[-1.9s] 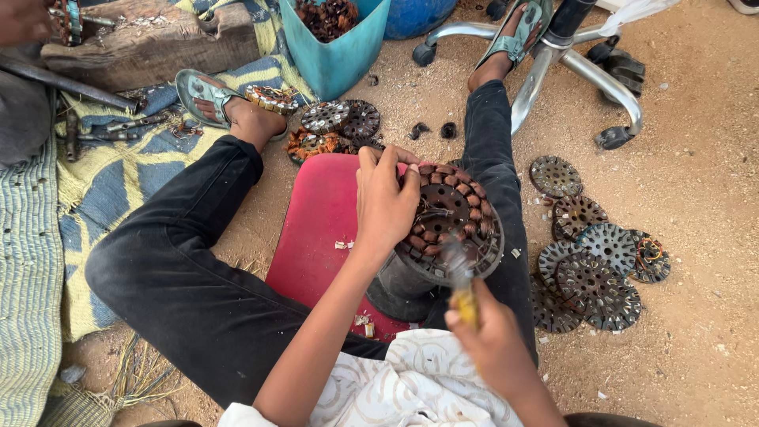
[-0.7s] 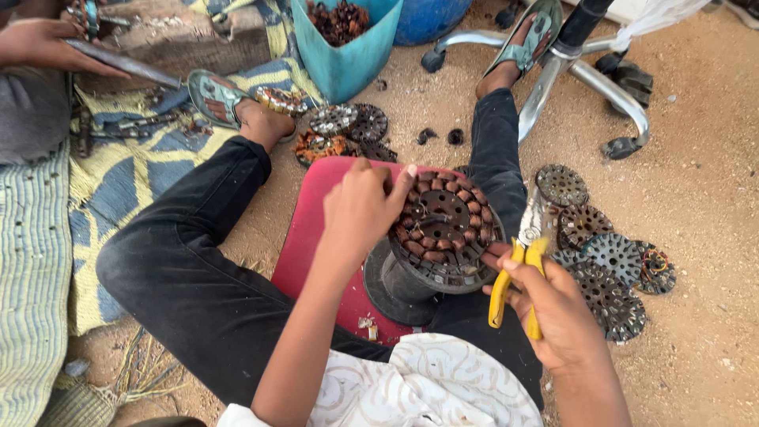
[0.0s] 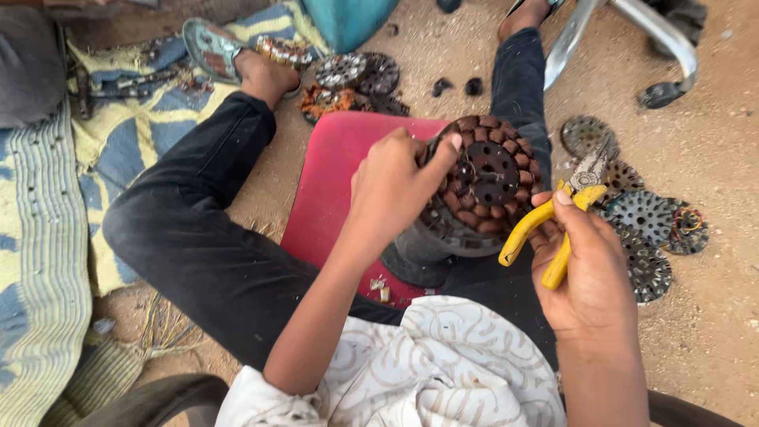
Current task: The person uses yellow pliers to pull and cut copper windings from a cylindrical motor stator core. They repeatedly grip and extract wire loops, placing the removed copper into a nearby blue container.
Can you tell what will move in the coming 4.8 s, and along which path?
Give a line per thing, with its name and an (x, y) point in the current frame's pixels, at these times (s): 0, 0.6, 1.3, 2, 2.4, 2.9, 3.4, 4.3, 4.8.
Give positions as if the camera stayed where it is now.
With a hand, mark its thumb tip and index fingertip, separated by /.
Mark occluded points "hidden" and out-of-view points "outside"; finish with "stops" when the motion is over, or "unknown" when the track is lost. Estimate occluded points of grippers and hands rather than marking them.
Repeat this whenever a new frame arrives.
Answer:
yellow-handled pliers: (569, 204) (570, 194) (529, 229) (523, 234) (539, 236) (648, 241) (526, 241) (521, 249) (501, 235)
bunch of copper wire: hidden hidden hidden hidden (526, 204) (652, 196) hidden hidden hidden
left hand: (456, 139)/(412, 172) (446, 166)/(398, 181) (494, 138)/(458, 121) (491, 139)/(451, 127) (491, 139)/(459, 116) (546, 111)/(518, 112) (509, 90)/(507, 117) (469, 115)/(458, 116) (466, 111)/(455, 115)
right hand: (563, 196)/(546, 196) (556, 198)/(539, 199) (526, 248)/(543, 226) (507, 255)/(528, 266) (556, 238)/(538, 251) (669, 269)/(638, 277) (528, 254)/(516, 242) (536, 284)/(528, 255) (494, 253)/(508, 253)

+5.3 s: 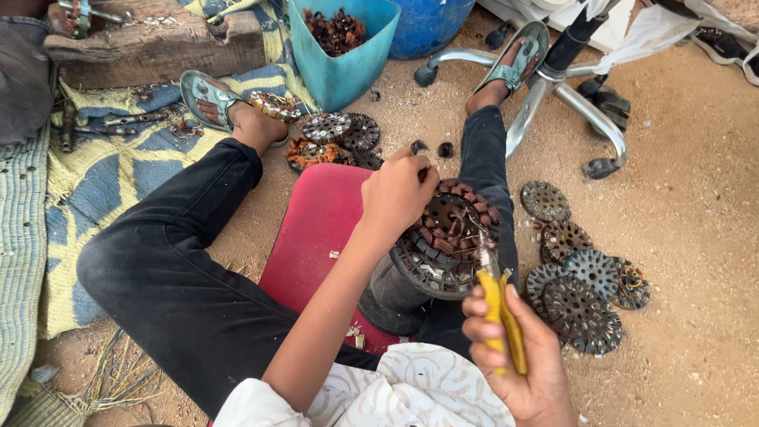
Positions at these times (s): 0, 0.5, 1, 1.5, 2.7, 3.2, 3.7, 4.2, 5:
yellow-handled pliers: (492, 285) (483, 287) (490, 261) (519, 283) (499, 313) (498, 309) (494, 305) (466, 293) (469, 282)
round stator with brown copper windings: (454, 216) (457, 220) (448, 216) (448, 216) (439, 222) stops
left hand: (436, 172)/(427, 173) (445, 170)/(432, 172) (505, 245)/(504, 233) (413, 131)/(405, 163) (424, 183)/(410, 172) (431, 185)/(420, 179) stops
right hand: (511, 287)/(478, 290) (470, 314)/(485, 287) (484, 290)/(471, 269) (514, 289)/(498, 271) (506, 344)/(507, 309) (516, 342)/(517, 307) (511, 336)/(516, 306) (466, 314)/(475, 302) (462, 308)/(498, 295)

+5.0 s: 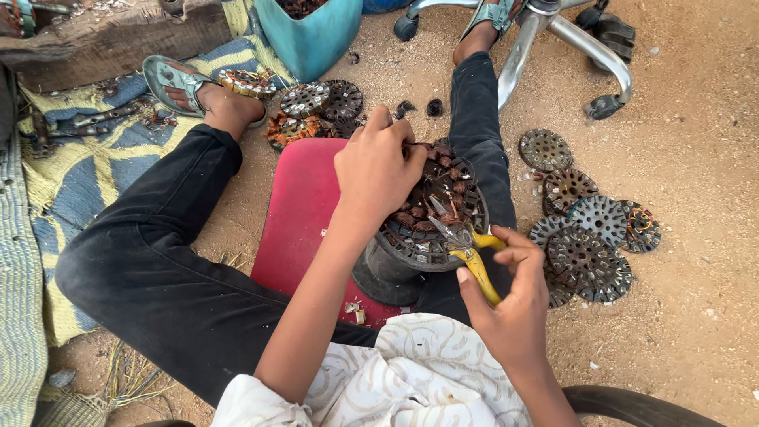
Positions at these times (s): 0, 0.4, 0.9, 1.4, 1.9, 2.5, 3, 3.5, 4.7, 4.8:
yellow-handled pliers: (466, 246) (460, 251) (477, 230) (521, 234) (520, 232) (518, 239) (495, 260) (460, 285) (469, 285) (474, 289)
bunch of copper wire: hidden hidden (469, 202) (512, 202) (504, 203) (504, 186) (422, 105) (396, 108) (405, 127) (405, 126)
left hand: (422, 148)/(406, 146) (419, 150)/(402, 144) (408, 149)/(399, 141) (480, 190)/(476, 169) (502, 236)/(472, 197) (504, 199)/(490, 196) (398, 117)/(407, 142) (402, 111)/(388, 118) (410, 129)/(398, 135) (409, 129)/(397, 137)
right hand: (462, 272)/(498, 256) (451, 274)/(479, 277) (500, 238)/(464, 241) (544, 250)/(499, 245) (530, 256)/(504, 246) (536, 268)/(504, 245) (517, 281)/(489, 260) (473, 312)/(458, 303) (482, 320)/(483, 290) (480, 315)/(481, 286)

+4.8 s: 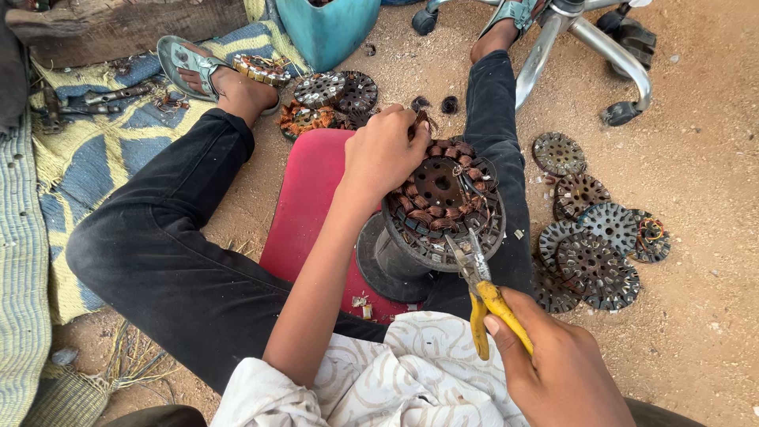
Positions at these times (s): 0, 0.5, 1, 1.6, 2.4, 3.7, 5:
yellow-handled pliers: (483, 291) (460, 259) (468, 250) (470, 269) (522, 268) (497, 323) hidden
bunch of copper wire: (421, 121) (409, 124) (411, 124) (412, 124) (500, 196) (491, 166) (471, 211)
left hand: (425, 125)/(411, 132) (413, 129)/(400, 138) (411, 132)/(396, 138) (416, 130)/(399, 138) (484, 193)/(474, 188) (488, 173)/(465, 179) (397, 139)/(497, 108)
right hand: (488, 316)/(490, 287) (457, 282)/(467, 264) (487, 267)/(466, 253) (460, 294)/(474, 269) (519, 293)/(537, 251) (513, 346)/(507, 314) (441, 214)/(466, 160)

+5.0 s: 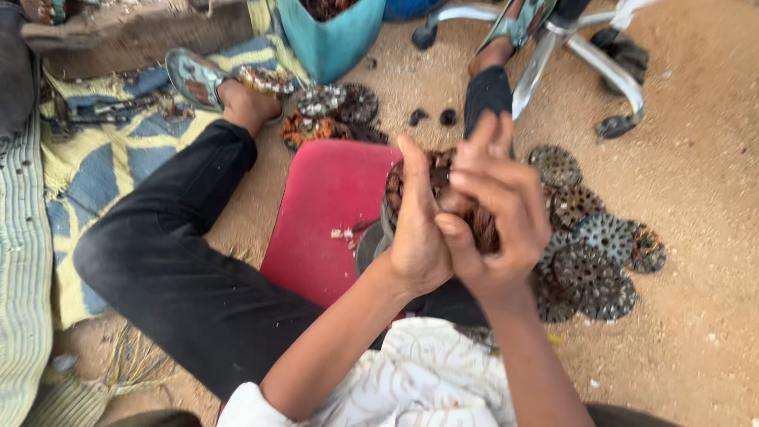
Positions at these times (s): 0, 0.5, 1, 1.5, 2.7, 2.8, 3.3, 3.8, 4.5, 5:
yellow-handled pliers: hidden (502, 342) (502, 342) (502, 342) (532, 323) (529, 316) (541, 299) (512, 298) (504, 291) (528, 285)
round stator with brown copper windings: (427, 187) (427, 187) (427, 187) (427, 187) (421, 207) (420, 208) (421, 234) (420, 231) (440, 220) (449, 206)
bunch of copper wire: (468, 219) (546, 207) hidden hidden hidden hidden hidden hidden hidden hidden
left hand: (397, 150)/(493, 121) (488, 166)/(478, 150) (358, 98)/(373, 102) (315, 88)/(327, 93) (421, 280)/(421, 159) (398, 277)/(450, 170) (465, 195)/(456, 83) (411, 306)/(448, 177) (401, 286)/(472, 163) (453, 278)/(474, 170)
right hand: (439, 223)/(463, 170) (584, 164)/(562, 186) outside/(667, 171) unknown

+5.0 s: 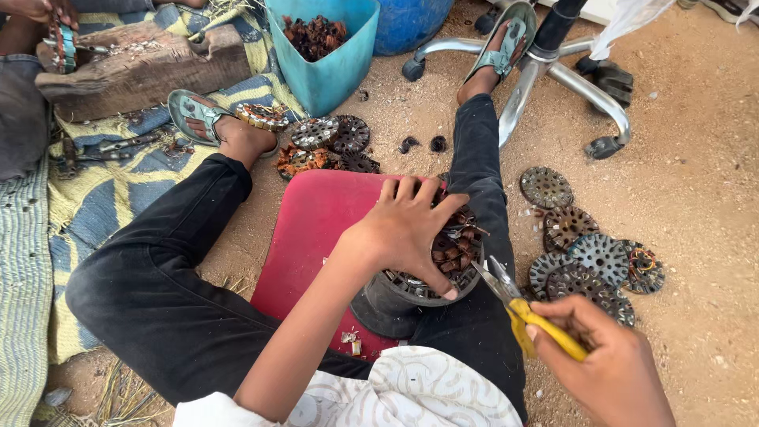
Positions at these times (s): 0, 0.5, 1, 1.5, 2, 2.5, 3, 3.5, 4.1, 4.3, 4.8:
yellow-handled pliers: (517, 308) (496, 290) (485, 279) (476, 282) (477, 278) (483, 281) (489, 271) (494, 274) (463, 305) (473, 296) (470, 321)
small copper wire coil: hidden hidden hidden hidden hidden hidden hidden (501, 252) (437, 246) (441, 238) (402, 197)
left hand: (444, 303)/(460, 195) (450, 300)/(461, 198) (452, 304)/(467, 198) (443, 288)/(462, 198) (441, 285)/(462, 196) (446, 287)/(480, 207) (448, 280)/(478, 222) (444, 280)/(478, 200) (482, 234)/(467, 219) (468, 213)/(471, 216) (396, 165)/(403, 184)
right hand: (533, 337)/(531, 318) (504, 300)/(509, 294) (484, 293)/(501, 295) (482, 313)/(493, 281) (482, 303)/(490, 291) (503, 299)/(494, 284) (488, 304)/(516, 262) (498, 286)/(483, 284) (463, 319)/(477, 288) (470, 315)/(484, 281) (482, 352)/(490, 308)

